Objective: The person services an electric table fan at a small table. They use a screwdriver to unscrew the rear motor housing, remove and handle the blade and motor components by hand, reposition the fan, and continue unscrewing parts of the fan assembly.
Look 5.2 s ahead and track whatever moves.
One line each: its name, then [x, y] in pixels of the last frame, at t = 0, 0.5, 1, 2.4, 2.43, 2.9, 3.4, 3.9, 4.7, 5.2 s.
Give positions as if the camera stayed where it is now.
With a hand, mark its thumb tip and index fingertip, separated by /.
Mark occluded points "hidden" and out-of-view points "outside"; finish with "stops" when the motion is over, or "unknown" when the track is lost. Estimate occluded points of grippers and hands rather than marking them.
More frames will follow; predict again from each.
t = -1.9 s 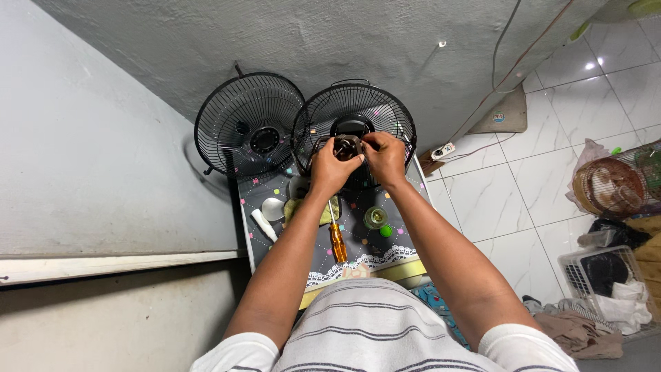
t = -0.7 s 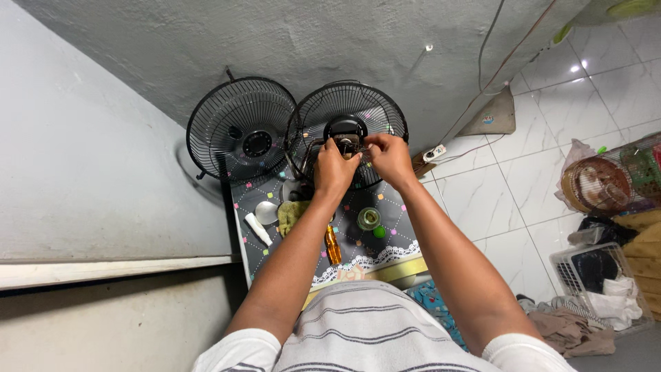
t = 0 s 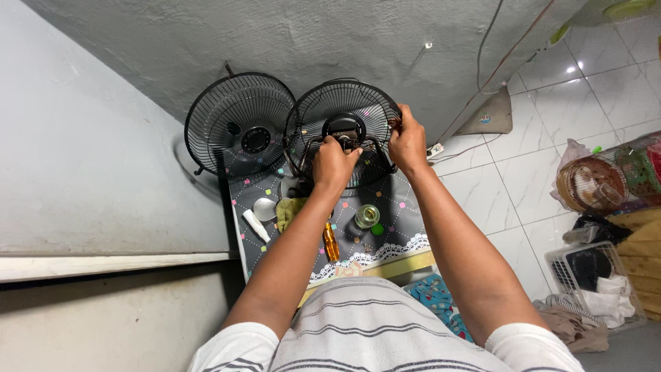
metal fan motor: [345, 143] [344, 144] [347, 144] [351, 147] [351, 148] [351, 148] [350, 146] [348, 149] [348, 150] [339, 162]
left hand: [360, 150]/[333, 148] [359, 153]/[330, 141] [335, 147]/[333, 135] [344, 142]/[335, 137] [344, 142]/[335, 137] [344, 140]/[339, 147] [357, 161]/[346, 129] [352, 170]/[341, 134] [348, 172]/[341, 136] [342, 180]/[330, 148]
right hand: [399, 128]/[394, 109] [399, 126]/[394, 107] [401, 122]/[396, 108] [362, 143]/[363, 136] [362, 143]/[363, 137] [360, 139]/[361, 135] [370, 146]/[361, 131] [359, 137]/[361, 135] [372, 140]/[362, 137] [369, 143]/[361, 138]

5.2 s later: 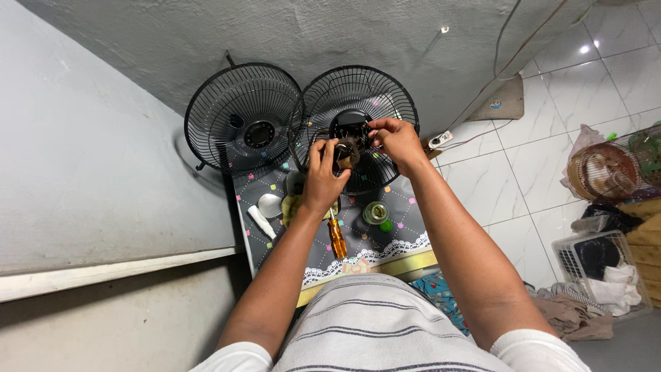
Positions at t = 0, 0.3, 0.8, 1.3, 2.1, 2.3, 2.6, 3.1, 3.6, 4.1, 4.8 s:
metal fan motor: [345, 153] [343, 153] [336, 146] [334, 148] [352, 143] [353, 144] [358, 142] [355, 141] [353, 140] [355, 140] [358, 137]
left hand: [348, 171]/[336, 138] [349, 170]/[333, 139] [348, 162]/[328, 135] [346, 164]/[326, 135] [357, 161]/[345, 124] [355, 162]/[347, 124] [358, 161]/[350, 124] [356, 161]/[343, 122] [345, 143]/[339, 138] [347, 141]/[344, 139] [349, 139]/[345, 136]
right hand: [376, 132]/[368, 126] [374, 133]/[368, 126] [374, 138]/[371, 129] [362, 152]/[359, 143] [369, 154]/[359, 153] [370, 149]/[361, 150] [370, 147]/[364, 148] [365, 146]/[361, 148] [366, 146]/[363, 149] [365, 145]/[366, 146] [369, 139]/[369, 136]

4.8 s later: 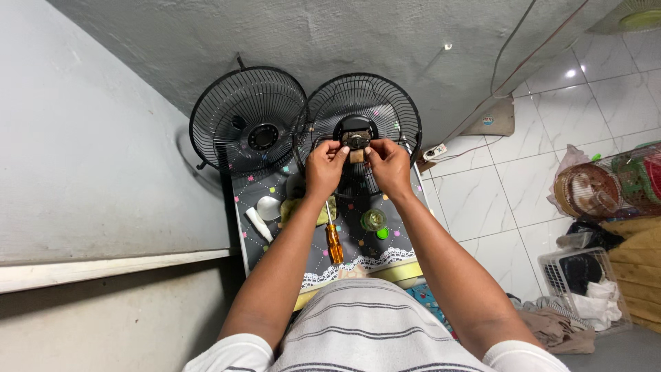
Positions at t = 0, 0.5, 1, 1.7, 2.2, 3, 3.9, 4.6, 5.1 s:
left hand: [348, 146]/[343, 143] [350, 148]/[343, 145] [349, 149]/[345, 147] [354, 149]/[347, 147] [352, 148]/[347, 146] [347, 149]/[341, 147] [367, 153]/[338, 137] stops
right hand: [367, 147]/[367, 144] [369, 147]/[369, 146] [370, 144]/[369, 139] [371, 145]/[372, 143] [371, 145]/[373, 146] [413, 135]/[414, 139] [412, 134]/[414, 136] [407, 143]/[408, 143] [408, 142]/[407, 143]

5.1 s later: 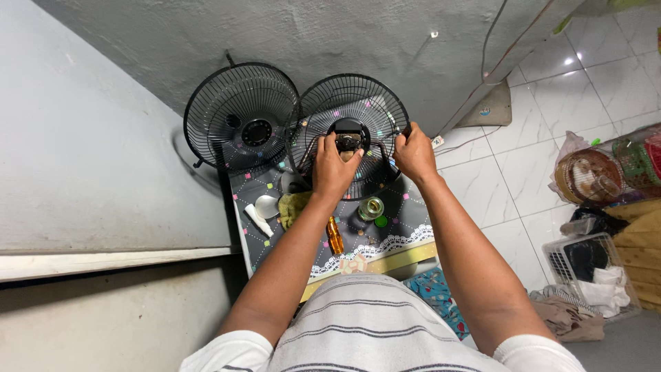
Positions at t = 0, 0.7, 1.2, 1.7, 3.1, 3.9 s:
black fan body with rear grille and stand: [348, 135] [346, 133] [342, 132] [335, 130] [354, 107] [353, 108]
metal fan motor: [347, 145] [345, 142] [342, 142] [335, 141] [340, 122] [339, 123]
left hand: [361, 152]/[334, 134] [359, 149]/[329, 129] [356, 149]/[325, 127] [347, 157]/[320, 127] [354, 141]/[338, 108] [353, 141]/[335, 107]
right hand: [403, 135]/[403, 137] [401, 134]/[402, 134] [396, 131]/[398, 129] [381, 130]/[376, 128] [383, 123]/[399, 111] [383, 119]/[398, 112]

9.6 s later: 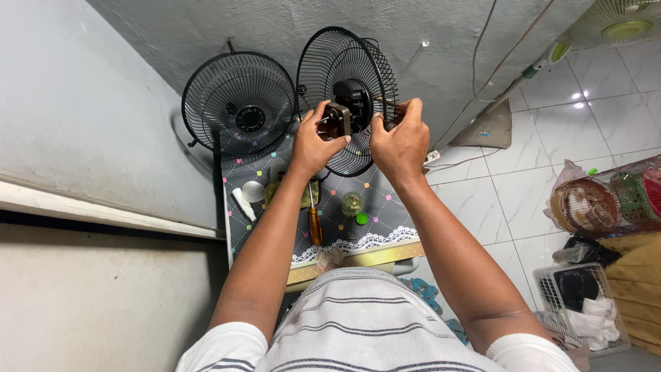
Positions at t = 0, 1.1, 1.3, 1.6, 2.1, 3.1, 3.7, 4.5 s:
right hand: [379, 114]/[397, 110] [369, 121]/[388, 116] [367, 122]/[389, 116] [370, 122]/[390, 117] [372, 118]/[392, 114] [379, 114]/[395, 113] [378, 118]/[394, 115] [374, 116]/[391, 113]

